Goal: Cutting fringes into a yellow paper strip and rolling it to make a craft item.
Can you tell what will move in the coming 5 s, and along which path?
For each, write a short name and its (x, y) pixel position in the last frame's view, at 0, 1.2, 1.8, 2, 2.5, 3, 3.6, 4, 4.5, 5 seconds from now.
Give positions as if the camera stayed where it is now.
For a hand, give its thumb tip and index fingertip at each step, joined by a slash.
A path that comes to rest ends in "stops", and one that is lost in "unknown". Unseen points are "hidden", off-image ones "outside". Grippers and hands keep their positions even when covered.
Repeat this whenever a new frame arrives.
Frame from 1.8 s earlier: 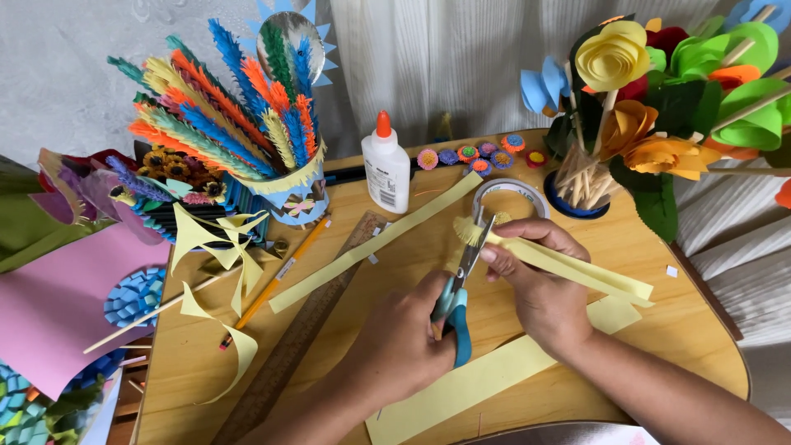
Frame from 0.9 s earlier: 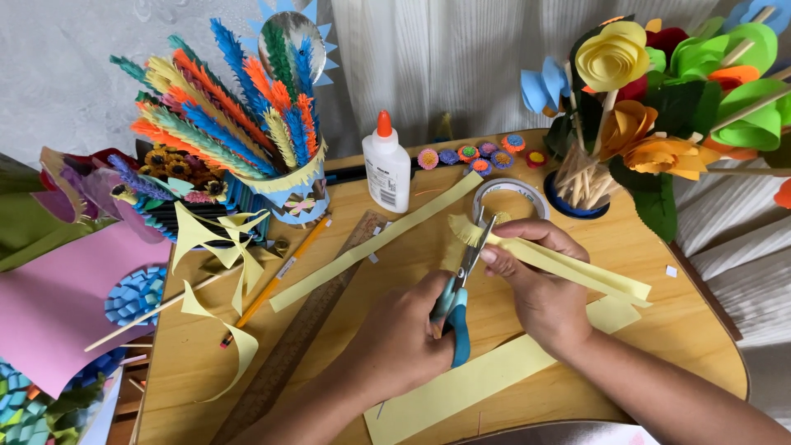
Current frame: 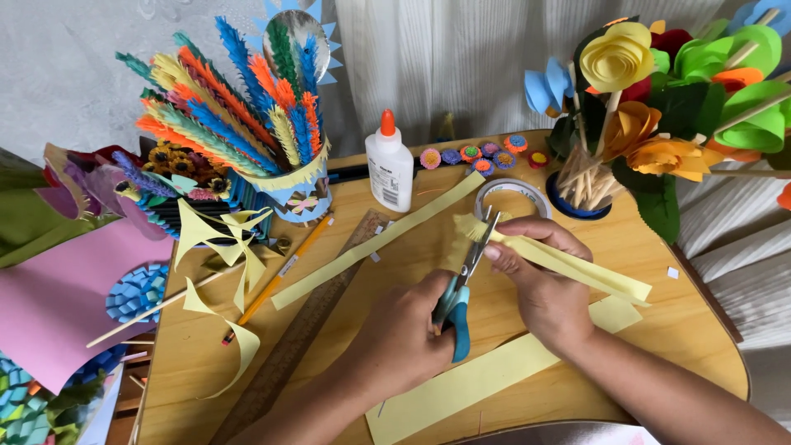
right hand: (488, 249)/(499, 234) (488, 251)/(499, 232) (488, 249)/(500, 228) (488, 250)/(499, 233) (488, 251)/(501, 232) (503, 236)/(508, 220) (493, 244)/(502, 230) stops

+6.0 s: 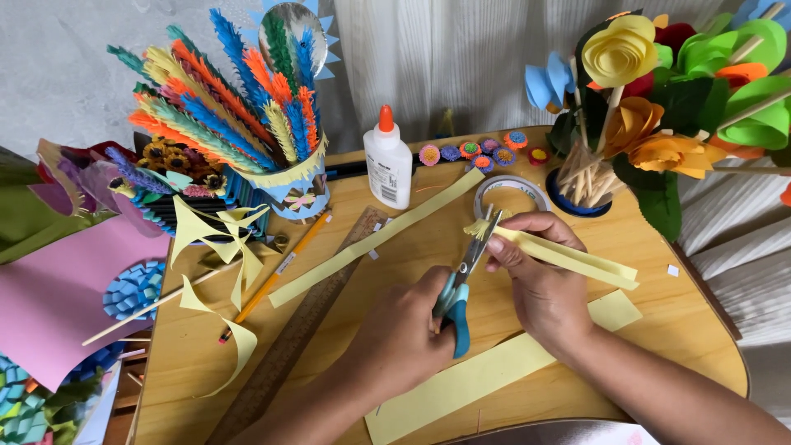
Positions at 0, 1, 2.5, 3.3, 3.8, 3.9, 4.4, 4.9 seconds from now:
left hand: (443, 324)/(447, 310) (447, 328)/(458, 306) (439, 324)/(453, 304) (437, 324)/(455, 300) (437, 322)/(450, 304) (435, 324)/(448, 301) (439, 325)/(458, 293) (440, 327)/(452, 301)

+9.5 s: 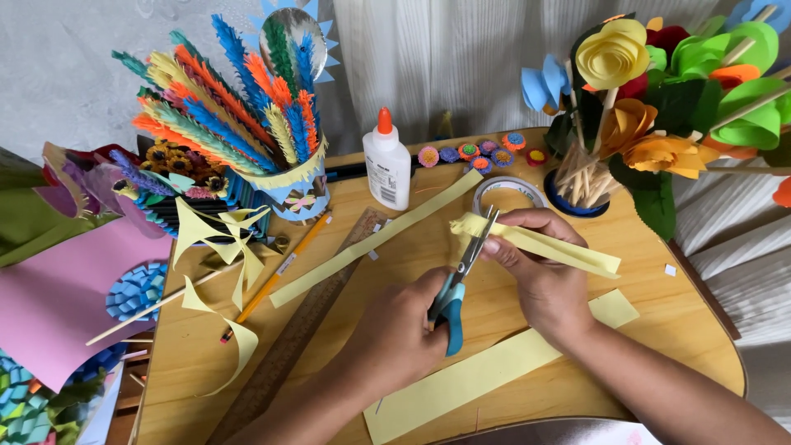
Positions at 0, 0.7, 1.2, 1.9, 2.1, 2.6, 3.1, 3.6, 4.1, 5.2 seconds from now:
right hand: (487, 244)/(500, 224) (486, 249)/(501, 227) (504, 234)/(500, 220) (495, 240)/(503, 227) stops

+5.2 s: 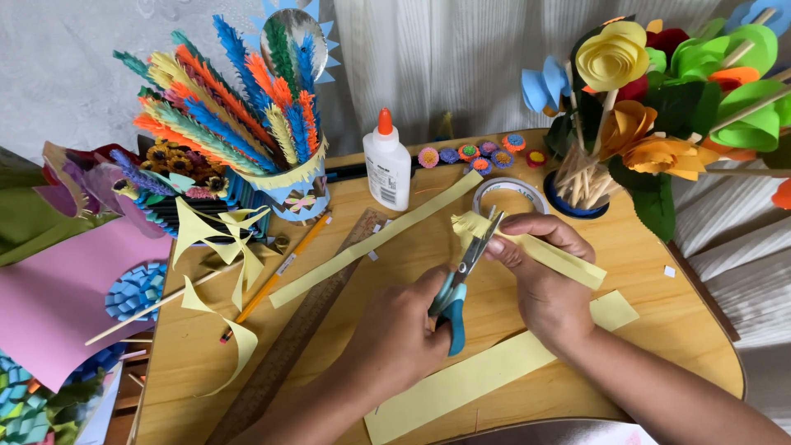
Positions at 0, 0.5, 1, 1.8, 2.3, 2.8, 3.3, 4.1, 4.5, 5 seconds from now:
left hand: (438, 326)/(460, 287) (446, 327)/(467, 281) (441, 330)/(472, 296) (443, 328)/(471, 281) (445, 329)/(474, 286) (441, 324)/(453, 265) (448, 330)/(464, 268) (446, 325)/(464, 271) (443, 326)/(463, 273) (448, 329)/(459, 261)
right hand: (490, 243)/(505, 230) (489, 244)/(504, 229) (490, 245)/(506, 229) (491, 244)/(507, 228) (490, 246)/(506, 231) (508, 244)/(508, 230) stops

